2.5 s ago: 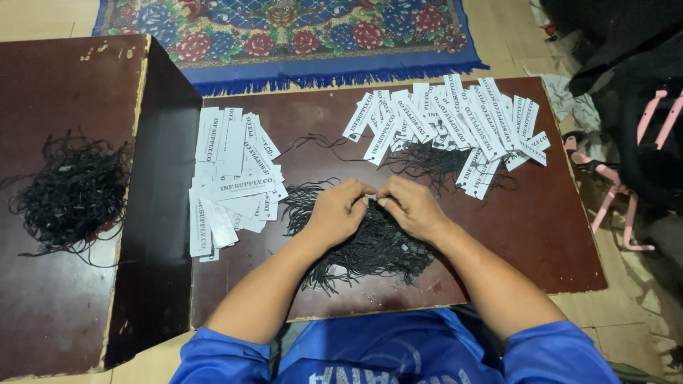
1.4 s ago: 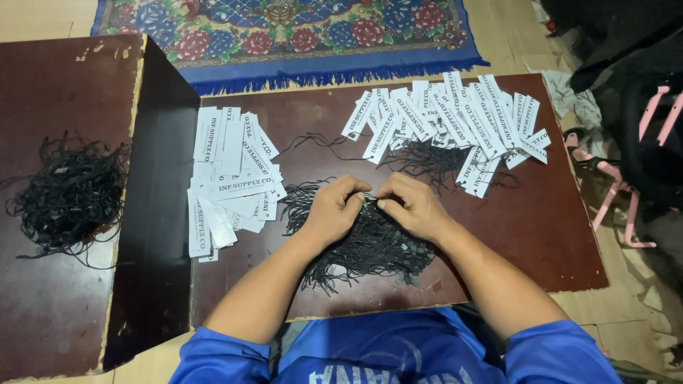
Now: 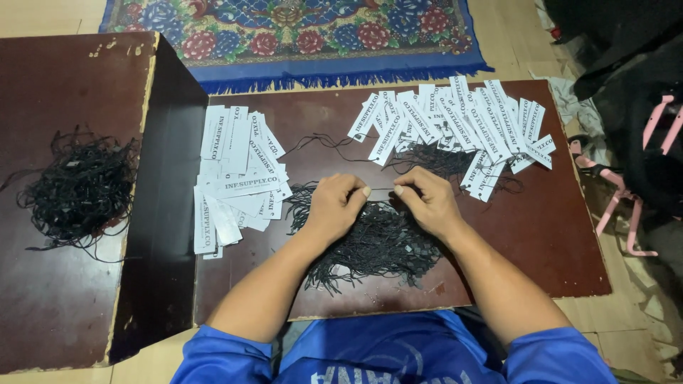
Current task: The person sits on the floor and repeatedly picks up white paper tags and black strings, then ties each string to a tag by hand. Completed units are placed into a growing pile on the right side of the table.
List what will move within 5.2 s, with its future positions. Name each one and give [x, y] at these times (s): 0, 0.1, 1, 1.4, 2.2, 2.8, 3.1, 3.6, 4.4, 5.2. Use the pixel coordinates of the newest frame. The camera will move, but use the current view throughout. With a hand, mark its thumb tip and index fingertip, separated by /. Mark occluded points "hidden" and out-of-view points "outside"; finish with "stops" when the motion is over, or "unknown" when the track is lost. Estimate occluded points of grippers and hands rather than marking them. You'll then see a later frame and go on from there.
thin black string: [382, 189] [381, 190] [385, 189] [381, 203] [388, 185] [388, 183] [380, 202] [381, 199] [382, 191] [383, 191]
left hand: [369, 190]/[365, 193] [368, 190]/[364, 194] [362, 186]/[361, 189] [381, 204]/[379, 204] [369, 192]/[368, 193] [368, 191]/[372, 185] [378, 207]/[382, 189] [376, 206]/[384, 190] [263, 152]/[237, 138] [222, 151]/[218, 154]
right hand: [399, 185]/[395, 186] [395, 189]/[392, 187] [411, 176]/[406, 171] [380, 210]/[378, 200] [412, 179]/[408, 185] [412, 176]/[411, 165] [377, 210]/[375, 207] [380, 208]/[381, 210] [384, 200]/[383, 203] [386, 198]/[385, 201]

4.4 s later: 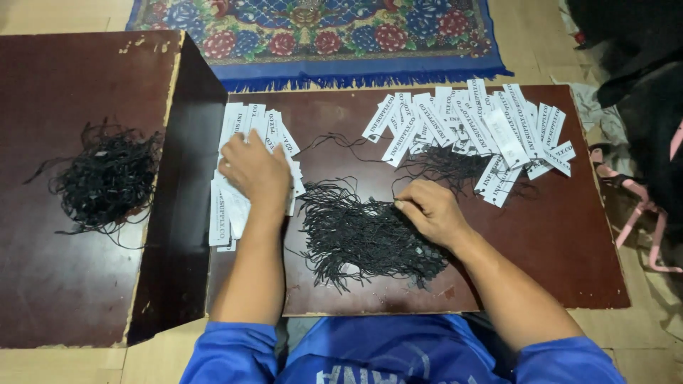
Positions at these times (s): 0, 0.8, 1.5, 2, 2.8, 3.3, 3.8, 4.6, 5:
white paper tag: hidden hidden [324, 139] [391, 199] [385, 209] [387, 208] [384, 212] [384, 211] [388, 207]
left hand: [279, 149]/[254, 135] [239, 147]/[235, 150] [317, 160]/[315, 147] [382, 217]/[395, 183] [388, 199]/[400, 181] [392, 206]/[395, 183] [393, 200]/[398, 185] [393, 202]/[394, 188] [396, 208]/[398, 193]
right hand: [397, 201]/[395, 204] [399, 200]/[398, 202] [401, 197]/[399, 201] [410, 188]/[404, 193] [402, 191]/[402, 193] [403, 190]/[405, 191] [399, 193]/[402, 196] stops

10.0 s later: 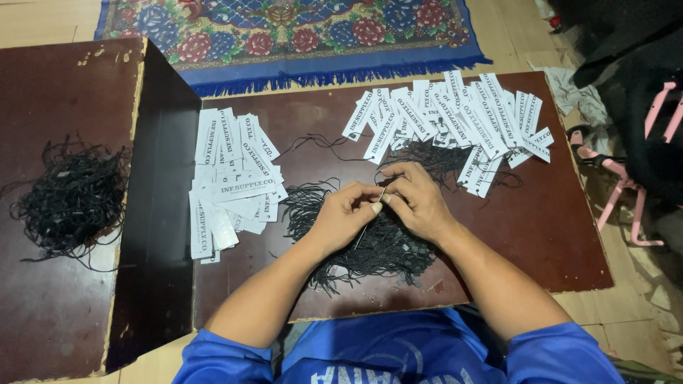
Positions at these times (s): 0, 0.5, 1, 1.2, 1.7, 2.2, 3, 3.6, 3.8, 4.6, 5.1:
white paper tag: [369, 218] [369, 218] [369, 219] [372, 222] [365, 230] [365, 233] [362, 234] [369, 189] [371, 180] [430, 130] [469, 121]
thin black string: [380, 189] [380, 189] [380, 189] [380, 189] [378, 192] [378, 193] [374, 199] [335, 176] [340, 184] [382, 176] [483, 163]
left hand: [379, 206]/[383, 190] [378, 207]/[382, 192] [379, 208]/[383, 193] [380, 207]/[383, 193] [375, 199]/[378, 199] [374, 200]/[375, 203] [371, 201]/[371, 208] [327, 167]/[332, 173] [318, 162]/[318, 169] [346, 184]/[340, 188] [343, 179]/[344, 182]
right hand: [384, 192]/[388, 196] [382, 194]/[387, 197] [384, 193]/[389, 197] [385, 192]/[389, 197] [378, 204]/[383, 206] [376, 206]/[382, 209] [374, 210]/[371, 204] [390, 195]/[392, 196] [389, 190]/[393, 193] [431, 159]/[430, 159] [504, 133]/[513, 128]

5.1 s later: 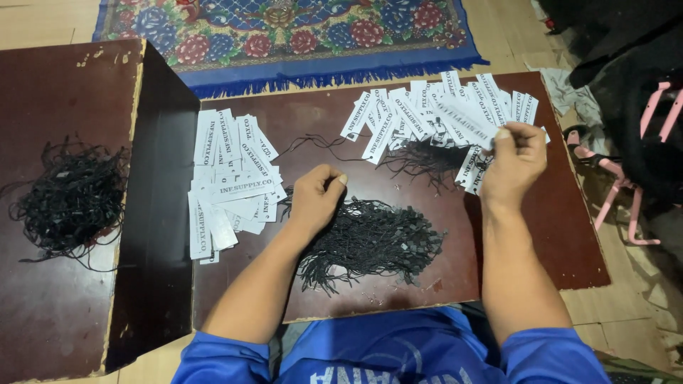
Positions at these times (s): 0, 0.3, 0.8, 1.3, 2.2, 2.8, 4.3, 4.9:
white paper tag: [466, 121] [485, 116] [467, 123] [454, 127] [408, 143] [451, 148] stops
thin black string: [480, 162] [501, 153] [480, 161] hidden hidden hidden hidden hidden
left hand: [342, 179]/[342, 182] [342, 178]/[342, 184] [341, 177]/[341, 181] [345, 178]/[344, 177] [309, 190]/[303, 181] [328, 182]/[326, 176] [361, 199]/[366, 193] [357, 195]/[363, 189]
right hand: [501, 132]/[510, 127] [523, 131]/[534, 128] [502, 135]/[504, 131] [464, 122]/[475, 105] [404, 135]/[413, 113] [380, 189]/[379, 187] [377, 199]/[382, 197] [377, 195]/[377, 193]

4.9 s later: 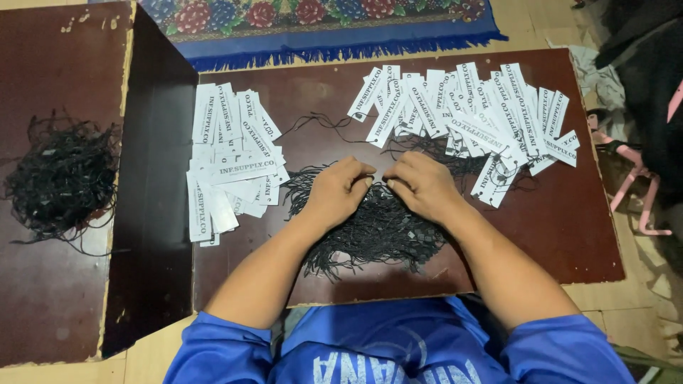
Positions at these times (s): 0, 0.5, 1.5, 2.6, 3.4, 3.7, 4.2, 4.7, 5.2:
left hand: [367, 179]/[374, 173] [380, 199]/[380, 182] [384, 197]/[386, 180] [381, 188]/[376, 186] [379, 185]/[375, 183] [379, 184]/[375, 183] [374, 181]/[372, 180] [376, 183]/[375, 181] [369, 176]/[371, 174]
right hand: [389, 180]/[388, 178] [396, 184]/[397, 180] [389, 185]/[388, 188] [378, 192]/[381, 186] [379, 192]/[379, 179] [385, 183]/[387, 187] [404, 168]/[399, 159] [388, 180]/[387, 186] [406, 165]/[395, 169]

